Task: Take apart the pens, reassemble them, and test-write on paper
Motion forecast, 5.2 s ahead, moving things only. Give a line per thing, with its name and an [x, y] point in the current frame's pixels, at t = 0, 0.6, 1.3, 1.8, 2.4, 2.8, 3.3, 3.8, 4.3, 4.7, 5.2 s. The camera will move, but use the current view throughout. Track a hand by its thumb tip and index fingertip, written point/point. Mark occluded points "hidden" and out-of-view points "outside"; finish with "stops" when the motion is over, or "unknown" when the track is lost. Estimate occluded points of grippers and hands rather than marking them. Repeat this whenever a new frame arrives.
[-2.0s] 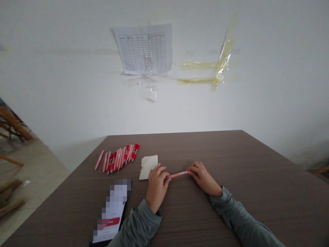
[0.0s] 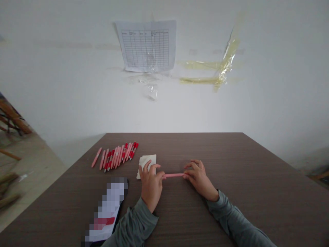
left hand: [162, 175]/[165, 177] [163, 174]/[165, 171] [162, 175]/[166, 177] [165, 174]/[166, 174] [165, 174]/[165, 170] [164, 175]/[166, 175] [165, 176]/[166, 172] [165, 175]/[166, 175] stops
right hand: [184, 175]/[183, 176] [184, 175]/[183, 175] [186, 172]/[184, 170] stops

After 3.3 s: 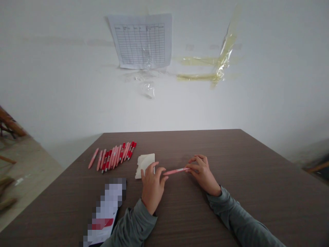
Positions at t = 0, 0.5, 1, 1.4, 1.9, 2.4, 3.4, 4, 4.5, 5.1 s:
pink pen barrel: [180, 170] [179, 170] [180, 170] [180, 170] [180, 171] [180, 170] [180, 170] [181, 169] [184, 167] [188, 164]
white ink refill: hidden hidden hidden hidden hidden hidden hidden hidden [175, 169] [171, 163]
left hand: [164, 175]/[166, 171] [164, 174]/[165, 174] [164, 174]/[166, 174] [164, 174]/[165, 173] [163, 174]/[165, 174] [165, 175]/[165, 171] [165, 175]/[165, 170] [163, 174]/[165, 173] [159, 173]/[161, 173] [158, 173]/[158, 173]
right hand: [187, 169]/[185, 168] [187, 169]/[185, 168] [188, 169]/[184, 167] [188, 169]/[184, 167] [188, 169]/[184, 167] [188, 169]/[184, 167] [188, 169]/[184, 167] [189, 169]/[185, 166] [190, 167]/[187, 165] [191, 165]/[190, 163]

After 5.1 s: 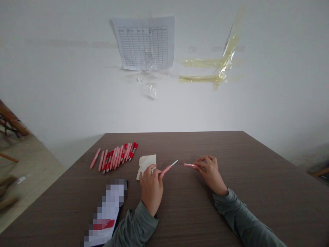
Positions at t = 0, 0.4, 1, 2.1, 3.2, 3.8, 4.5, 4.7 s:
pink pen barrel: [190, 165] [190, 165] [189, 166] [187, 173] stops
left hand: [160, 173]/[161, 174] [164, 174]/[162, 177] [163, 179]/[162, 180] [178, 178]/[179, 174] [176, 176]/[177, 175] [177, 178]/[178, 177] stops
right hand: [194, 166]/[193, 164] [194, 167]/[192, 165] [193, 167]/[192, 165] [190, 172]/[187, 171] [192, 171]/[190, 169] stops

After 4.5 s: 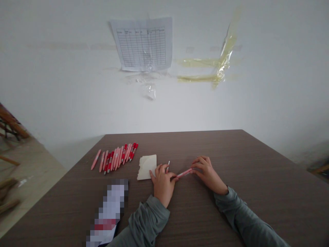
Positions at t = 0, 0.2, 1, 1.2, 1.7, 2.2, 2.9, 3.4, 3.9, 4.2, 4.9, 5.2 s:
pink pen barrel: [185, 173] [185, 174] [189, 169] [189, 169] [188, 169] [187, 171] [187, 171] [187, 170] [187, 172] [187, 172] [193, 171] [192, 176]
left hand: [177, 179]/[177, 178] [177, 179]/[177, 178] [175, 178]/[174, 179] [175, 178]/[174, 179] [176, 178]/[174, 178] [178, 177]/[179, 176] [179, 178]/[181, 177] [179, 176]/[180, 176] [179, 177]/[180, 177] [179, 178]/[180, 178] [172, 186]/[175, 183] [174, 186]/[175, 185]
right hand: [192, 171]/[190, 168] [191, 171]/[191, 169] [196, 166]/[195, 165] [196, 166]/[195, 165] [196, 166]/[195, 165] [194, 167]/[192, 166] [195, 167]/[189, 161] [195, 167]/[189, 164] [194, 167]/[190, 166] [194, 166]/[190, 166] [199, 164]/[196, 165] [198, 168]/[194, 169]

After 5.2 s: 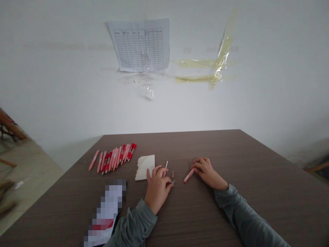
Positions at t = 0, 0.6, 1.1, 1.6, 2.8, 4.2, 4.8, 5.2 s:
small pink pen plunger: [173, 174] hidden hidden [174, 174] [181, 174] stops
small translucent pen cam: [174, 182] [180, 180] [180, 176] [181, 176] hidden [183, 175] stops
left hand: [171, 186]/[172, 185] [179, 180]/[179, 179] [178, 179]/[178, 178] [174, 178]/[174, 177] [181, 178]/[181, 176] [183, 180]/[180, 174] [165, 172]/[164, 164] [160, 175]/[158, 170]
right hand: [195, 168]/[191, 169] [196, 168]/[191, 167] [193, 172]/[188, 170] [190, 171]/[186, 169] [189, 170]/[184, 168] [192, 171]/[187, 165] [195, 170]/[190, 163] [196, 169]/[192, 163]

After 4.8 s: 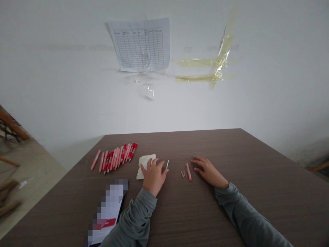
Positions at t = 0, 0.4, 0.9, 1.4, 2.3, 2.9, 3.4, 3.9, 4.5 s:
pink pen grip section: hidden [165, 175] [166, 174] [166, 172] [176, 174] [170, 170] [166, 168] [165, 172] hidden
white ink refill: [168, 165] [168, 165] [168, 165] [170, 165] [184, 171] [183, 166] [185, 164] [184, 166] [183, 169]
left hand: [166, 170]/[164, 162] [161, 173]/[159, 168] [166, 171]/[164, 171] [165, 173]/[163, 177] [172, 176]/[172, 176] [167, 171]/[166, 170] [165, 168]/[163, 170] [163, 173]/[161, 176] [169, 175]/[168, 170]
right hand: [196, 168]/[191, 161] [197, 167]/[192, 161] [197, 167]/[192, 161] [196, 166]/[191, 161] [190, 168]/[187, 168] [195, 164]/[192, 164] [196, 162]/[194, 163] [195, 163]/[192, 164] [193, 165]/[190, 165]

